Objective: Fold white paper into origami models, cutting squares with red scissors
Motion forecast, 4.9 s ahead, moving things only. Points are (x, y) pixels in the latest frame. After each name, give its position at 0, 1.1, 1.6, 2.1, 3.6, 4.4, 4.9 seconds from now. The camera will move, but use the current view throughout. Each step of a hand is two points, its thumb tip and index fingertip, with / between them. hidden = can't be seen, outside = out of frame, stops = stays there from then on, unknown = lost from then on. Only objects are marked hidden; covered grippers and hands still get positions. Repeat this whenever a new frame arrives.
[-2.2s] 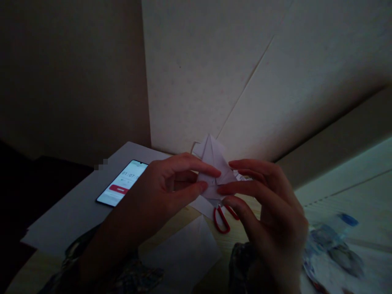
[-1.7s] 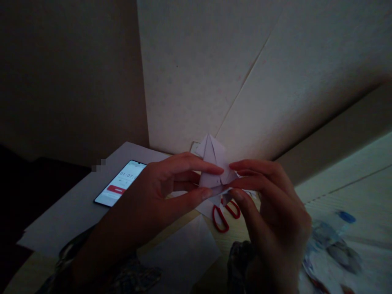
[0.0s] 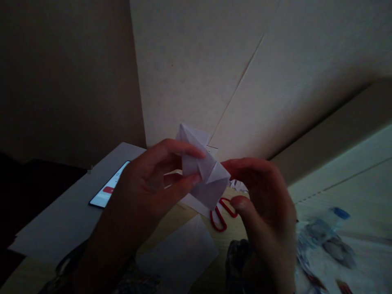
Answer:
folded white paper origami model: (203, 166) (209, 193) (216, 187) (215, 201) (213, 206) (211, 194) (213, 193)
left hand: (205, 173)/(205, 159) (221, 198)/(218, 207) (211, 187)/(218, 189) (216, 181)/(234, 202) (215, 175)/(230, 193) (211, 174)/(205, 186) (215, 183)/(206, 182)
right hand: (224, 191)/(232, 169) (222, 193)/(231, 179) (232, 186)/(230, 181) (238, 197)/(220, 186) (229, 194)/(218, 184) (223, 190)/(223, 189) (224, 186)/(228, 192)

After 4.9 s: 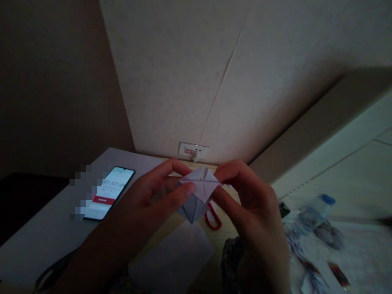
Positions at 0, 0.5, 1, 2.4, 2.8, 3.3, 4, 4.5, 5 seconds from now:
folded white paper origami model: (198, 192) (196, 191) (193, 194) (189, 191) (195, 187) (192, 191) (188, 177) (188, 179) (186, 180)
left hand: (200, 182)/(191, 181) (191, 180)/(190, 191) (190, 183)/(190, 194) (187, 182)/(185, 192) (196, 184)/(197, 190) (198, 187)/(198, 195) (187, 184)/(193, 163) (188, 185)/(197, 160) (184, 182)/(196, 158)
right hand: (209, 184)/(213, 190) (214, 184)/(214, 188) (209, 181)/(216, 196) (195, 188)/(202, 198) (202, 185)/(210, 202) (202, 192)/(205, 204) (204, 182)/(221, 161) (203, 186)/(208, 169) (208, 184)/(208, 176)

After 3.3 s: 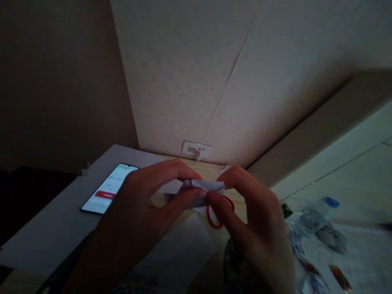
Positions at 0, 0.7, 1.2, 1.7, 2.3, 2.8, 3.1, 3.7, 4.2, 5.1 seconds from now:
folded white paper origami model: (197, 189) (193, 176) (193, 178) (191, 179) (192, 180) (189, 184) (187, 189) (204, 156) (213, 165) (215, 171)
left hand: (203, 186)/(203, 194) (192, 182)/(198, 162) (192, 184)/(203, 159) (189, 181)/(202, 158) (188, 183)/(202, 166) (188, 187)/(203, 176) (187, 190)/(199, 165) (197, 184)/(172, 122) (190, 179)/(203, 154) (189, 186)/(207, 156)
right hand: (207, 191)/(210, 203) (209, 181)/(226, 161) (208, 185)/(213, 169) (212, 183)/(213, 175) (214, 188)/(214, 170) (222, 185)/(221, 161) (210, 187)/(208, 181) (214, 176)/(213, 179) (201, 188)/(206, 197) (235, 174)/(252, 154)

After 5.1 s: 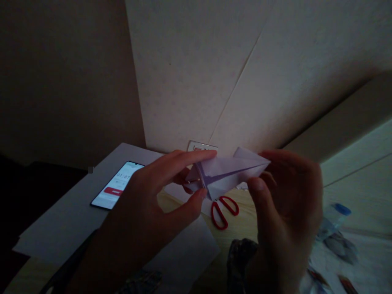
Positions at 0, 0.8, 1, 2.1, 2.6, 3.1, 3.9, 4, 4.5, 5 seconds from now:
folded white paper origami model: (225, 171) (224, 184) (225, 184) (227, 182) (224, 182) (222, 182) (224, 180) (224, 179) (224, 180) (223, 175)
left hand: (200, 185)/(218, 156) (205, 188)/(222, 173) (205, 189)/(224, 176) (207, 189)/(226, 183) (209, 188)/(228, 181) (212, 189)/(227, 182) (215, 190)/(225, 189) (214, 190)/(223, 191) (213, 190)/(224, 194) (207, 188)/(223, 184)
right hand: (246, 175)/(264, 156) (220, 194)/(220, 192) (220, 194)/(221, 197) (217, 195)/(218, 199) (220, 191)/(221, 200) (220, 192)/(221, 203) (225, 195)/(226, 206) (225, 196)/(226, 208) (223, 197)/(224, 208) (226, 195)/(224, 194)

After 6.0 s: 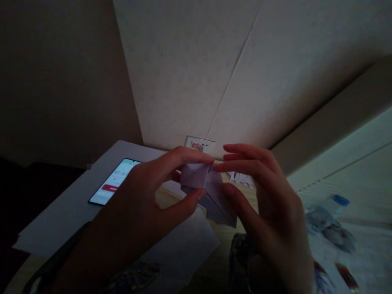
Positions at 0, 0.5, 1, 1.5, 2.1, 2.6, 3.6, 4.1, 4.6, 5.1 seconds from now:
folded white paper origami model: (208, 188) (211, 209) (214, 225) (209, 226) (207, 220) (208, 212) (208, 204) (207, 198) (207, 188) (207, 181)
left hand: (198, 188)/(214, 166) (205, 202)/(223, 185) (202, 213)/(224, 203) (196, 212)/(221, 195) (203, 211)/(222, 201) (205, 212)/(223, 196) (222, 210)/(225, 190) (218, 207)/(217, 197) (211, 198)/(213, 180) (211, 190)/(220, 171)
right hand: (223, 183)/(216, 170) (218, 189)/(221, 192) (226, 218)/(221, 212) (221, 216)/(213, 216) (222, 208)/(222, 211) (221, 198)/(222, 202) (215, 205)/(223, 187) (215, 198)/(221, 196) (213, 192)/(217, 191) (214, 187)/(222, 188)

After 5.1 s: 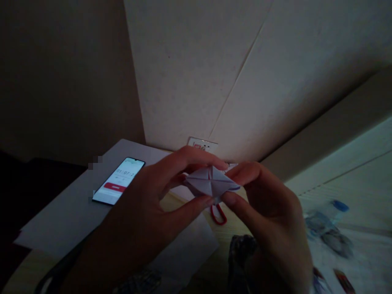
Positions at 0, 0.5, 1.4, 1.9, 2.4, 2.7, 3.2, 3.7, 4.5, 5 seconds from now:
folded white paper origami model: (211, 183) (213, 183) (210, 180) (210, 176) (212, 175) (209, 193) (184, 289) (179, 290) (173, 277) (180, 244)
left hand: (216, 192)/(225, 174) (218, 196)/(226, 167) (215, 188)/(215, 167) (212, 181)/(213, 169) (215, 179)/(216, 169) (210, 197)/(210, 185) (186, 285)/(184, 290) (180, 287)/(179, 283) (173, 292)/(177, 263) (180, 273)/(174, 239)
right hand: (218, 190)/(226, 190) (216, 193)/(235, 200) (218, 184)/(222, 180) (215, 186)/(227, 178) (217, 182)/(223, 179) (217, 196)/(219, 199) (185, 288)/(195, 290) (180, 293)/(186, 287) (175, 293)/(181, 276) (177, 265)/(184, 264)

